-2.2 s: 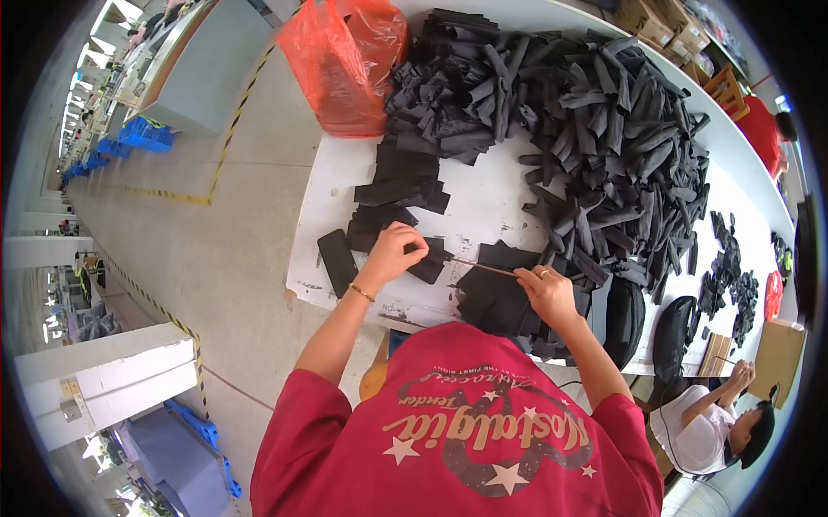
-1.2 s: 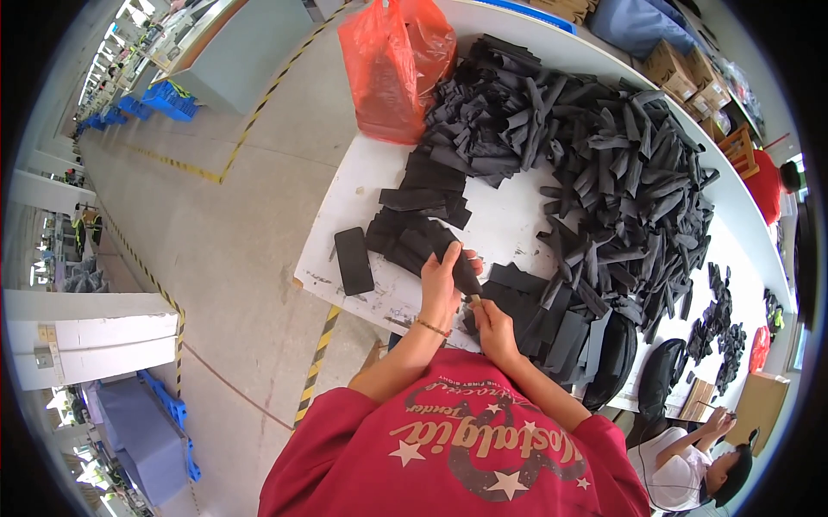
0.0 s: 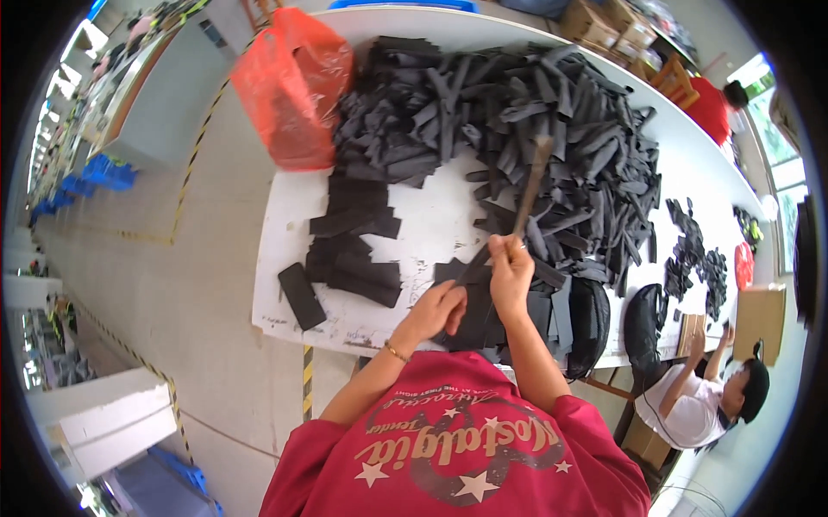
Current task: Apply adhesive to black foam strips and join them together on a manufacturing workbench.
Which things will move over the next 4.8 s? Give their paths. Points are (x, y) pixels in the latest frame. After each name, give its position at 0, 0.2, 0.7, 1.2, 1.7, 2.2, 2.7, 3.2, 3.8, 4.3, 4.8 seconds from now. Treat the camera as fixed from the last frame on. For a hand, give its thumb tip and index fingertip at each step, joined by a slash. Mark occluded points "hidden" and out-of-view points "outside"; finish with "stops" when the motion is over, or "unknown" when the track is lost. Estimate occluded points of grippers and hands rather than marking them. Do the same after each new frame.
flat wooden stick: (529, 196) (623, 200) (684, 126) (455, 287) (459, 274) (452, 279) (445, 296) (396, 268) (419, 287) (431, 307) (434, 340)
black fabric strip: (474, 266) (528, 263) hidden hidden hidden hidden hidden hidden hidden hidden hidden
black fabric strip: hidden hidden hidden hidden (379, 260) (388, 276) (407, 302) (395, 270) (405, 272) (399, 276) (386, 294)
left hand: (467, 293)/(466, 307) (497, 293)/(495, 312) (379, 289)/(376, 280) (387, 272)/(384, 272) (381, 256)/(376, 247) (385, 272)/(383, 269) (403, 290)/(405, 282) (386, 266)/(400, 258) (398, 251)/(403, 251) (371, 234)/(389, 248) (341, 245)/(353, 250)
right hand: (489, 240)/(491, 253) (574, 221)/(567, 236) (665, 143)/(662, 150) (495, 301)/(494, 294) (494, 298)/(493, 290) (495, 296)/(494, 287) (475, 302)/(474, 294) (426, 307)/(423, 309) (440, 314)/(437, 314) (458, 338)/(461, 338) (469, 368)/(478, 367)

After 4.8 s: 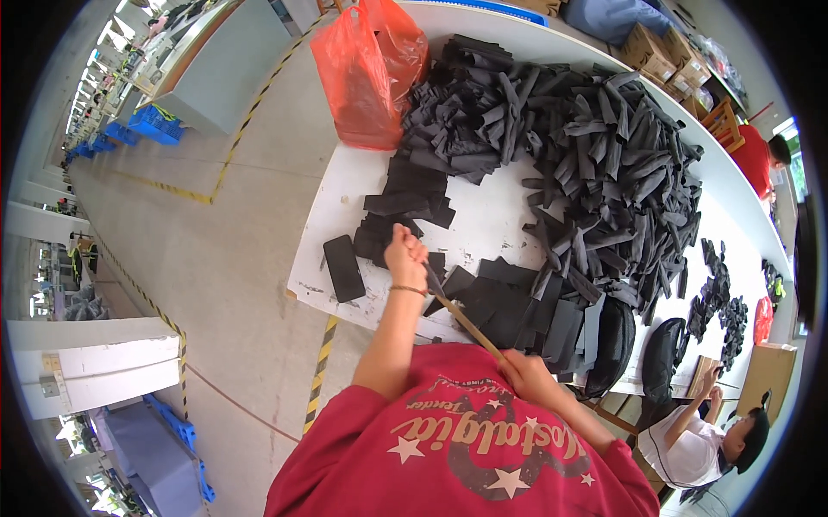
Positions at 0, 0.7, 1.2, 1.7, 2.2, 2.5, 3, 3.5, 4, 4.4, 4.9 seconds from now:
flat wooden stick: (472, 330) (528, 259) (717, 153) (527, 265) (526, 282) (476, 270) (463, 294) (512, 296) (521, 223) (618, 148) (687, 137)
black fabric strip: (431, 278) (507, 260) (682, 130) hidden hidden hidden hidden hidden hidden hidden hidden
black fabric strip: hidden hidden (469, 274) (465, 282) (484, 279) (468, 268) (445, 264) (472, 272) (494, 270) (568, 230) (684, 144)
left hand: (395, 223)/(406, 230) (512, 281)/(509, 288) (470, 287)/(465, 288) (463, 274)/(457, 271) (489, 279)/(488, 275) (458, 260)/(429, 244) (433, 231)/(443, 237) (431, 223)/(448, 227) (473, 223)/(482, 228) (550, 255)/(545, 278) (439, 267)/(439, 265)
right hand: (501, 361)/(509, 362) (512, 262)/(521, 269) (706, 143)/(696, 156) (566, 280)/(565, 273) (559, 292)/(558, 283) (501, 303)/(497, 292) (481, 320)/(482, 320) (511, 321)/(521, 314) (509, 272)/(511, 278) (597, 195)/(596, 206) (672, 146)/(677, 149)

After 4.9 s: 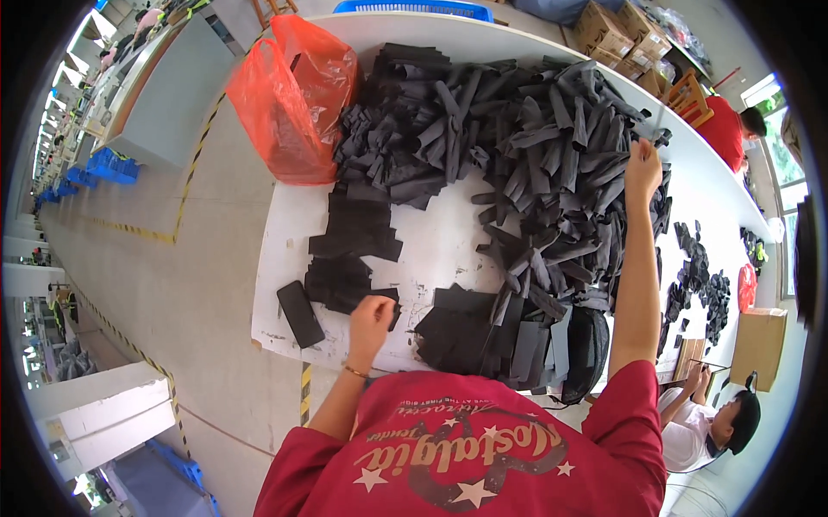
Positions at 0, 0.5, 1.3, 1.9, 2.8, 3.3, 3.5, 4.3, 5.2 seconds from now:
flat wooden stick: (655, 127) (458, 294) (436, 315) (430, 326) (422, 342) (493, 257) (454, 257) (623, 127) (391, 313)
black fabric strip: hidden (382, 300) (384, 302) (428, 324) (376, 307) (432, 304) (450, 301) (598, 119) hidden
left hand: (390, 305)/(390, 302) (377, 308)/(375, 303) (380, 293)/(379, 291) (427, 312)/(424, 307) (349, 262)/(357, 270) (384, 267)/(395, 273) (448, 301)/(451, 311) (378, 321)/(379, 316) (371, 300)/(346, 282)
right hand: (637, 139)/(643, 140) (492, 320)/(495, 313) (474, 333)/(477, 327) (443, 325)/(444, 312) (456, 376)/(461, 375) (448, 306)/(451, 302) (455, 296)/(455, 298) (616, 137)/(611, 142) (424, 332)/(419, 327)

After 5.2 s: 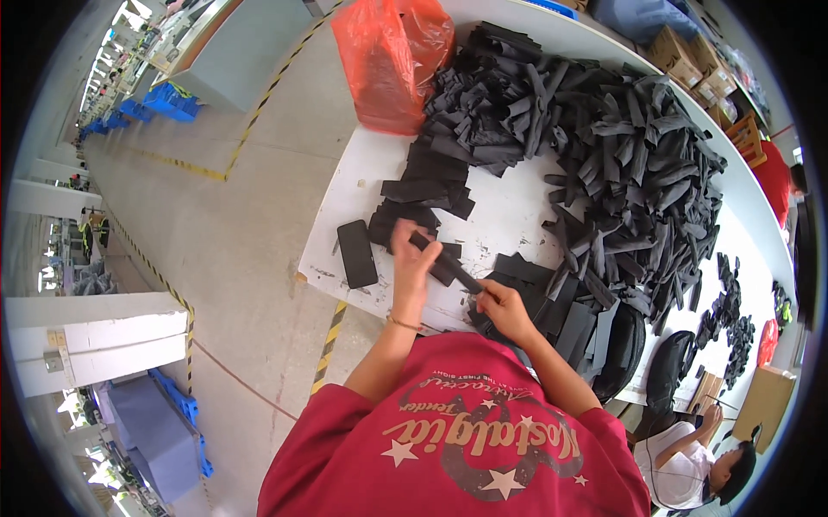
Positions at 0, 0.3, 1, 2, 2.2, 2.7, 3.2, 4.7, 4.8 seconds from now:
flat wooden stick: (453, 268) (443, 246) (481, 251) (700, 161) (585, 196) (493, 280) (446, 254) (523, 272) (471, 238)
black fabric strip: (446, 261) (443, 250) (473, 268) (677, 176) hidden hidden hidden hidden hidden
black fabric strip: hidden hidden hidden hidden hidden (456, 267) (446, 255) (431, 235) (469, 259)
left hand: (444, 243)/(420, 224) (449, 238)/(456, 238) (430, 217)/(438, 222) (447, 281)/(448, 272) (437, 276)/(438, 272) (456, 271)/(455, 265) (446, 248)/(457, 247) (396, 197)/(410, 204) (427, 211)/(439, 220)
right hand: (481, 292)/(477, 287) (473, 285)/(475, 284) (489, 287)/(496, 285) (700, 175)/(695, 177) (608, 239)/(608, 233) (520, 294)/(517, 285) (471, 290)/(477, 295) (500, 316)/(513, 301) (486, 281)/(495, 273)

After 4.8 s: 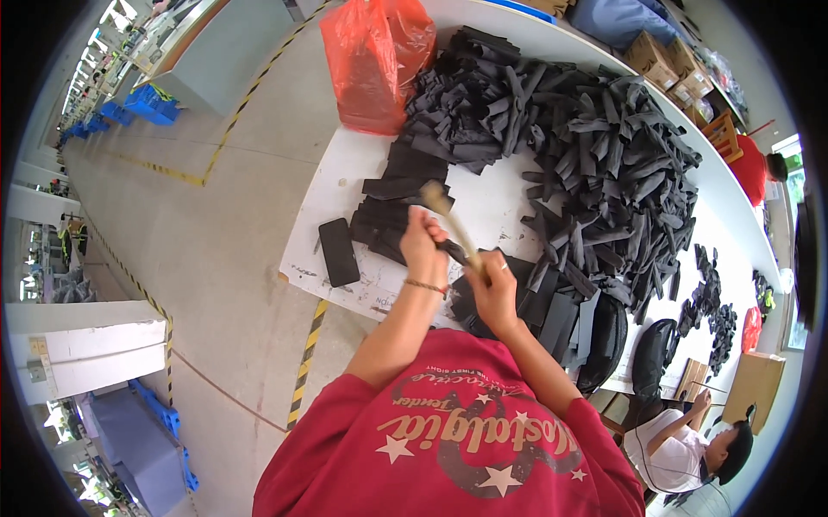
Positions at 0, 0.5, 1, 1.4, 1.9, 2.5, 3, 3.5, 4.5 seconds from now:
flat wooden stick: (455, 230) (565, 187) (685, 137) (486, 263) (435, 262) (451, 290) (493, 249) (588, 179) (495, 266)
black fabric strip: (453, 252) (527, 264) hidden hidden hidden hidden hidden hidden hidden
black fabric strip: hidden hidden hidden (429, 243) (429, 256) (427, 255) (458, 263) (529, 251) hidden
left hand: (411, 206)/(423, 214) (511, 277)/(506, 294) (420, 267)/(421, 264) (423, 243)/(421, 242) (431, 233)/(415, 216) (412, 217)/(421, 222) (413, 210)/(425, 214) (513, 269)/(509, 290) (420, 252)/(418, 245)
right hand: (471, 273)/(479, 264) (552, 230)/(550, 240) (681, 159)/(678, 164) (528, 279)/(524, 269) (466, 285)/(463, 283) (471, 314)/(473, 315) (486, 296)/(498, 277) (550, 219)/(547, 232) (541, 282)/(537, 272)

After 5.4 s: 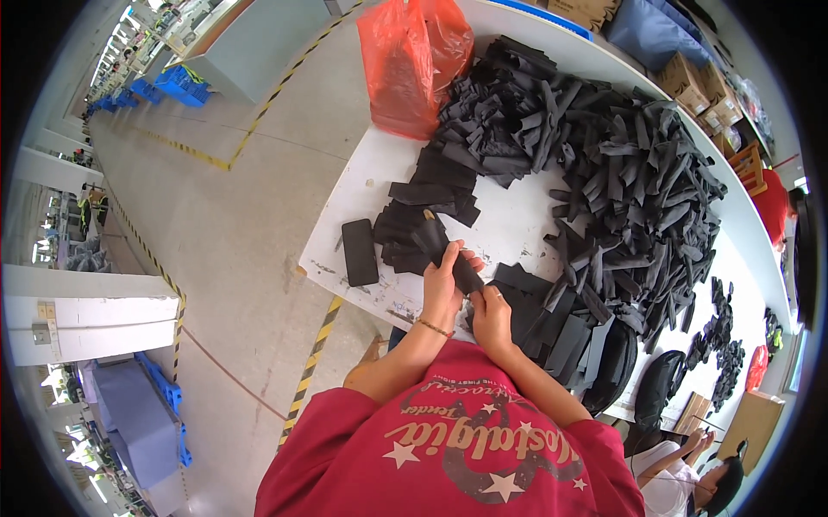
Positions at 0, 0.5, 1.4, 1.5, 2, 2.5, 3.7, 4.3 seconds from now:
flat wooden stick: (453, 253) (488, 340) (701, 208) (699, 180) (504, 271) hidden (466, 269) (466, 267)
black fabric strip: (452, 256) (446, 284) (632, 226) (650, 213) hidden hidden hidden hidden
black fabric strip: hidden hidden hidden hidden (441, 260) (470, 271) (423, 227) (431, 232)
left hand: (454, 244)/(463, 244) (419, 217)/(429, 222) (484, 299)/(478, 301) (457, 272)/(451, 267) (436, 258)/(435, 256) (471, 265)/(462, 252) (407, 202)/(419, 204) (415, 210)/(431, 212)
right hand: (476, 295)/(477, 293) (515, 369)/(524, 368) (669, 216)/(661, 224) (676, 211)/(677, 216) (547, 290)/(543, 279) (491, 286)/(487, 275) (497, 307)/(499, 303) (496, 307)/(499, 303)

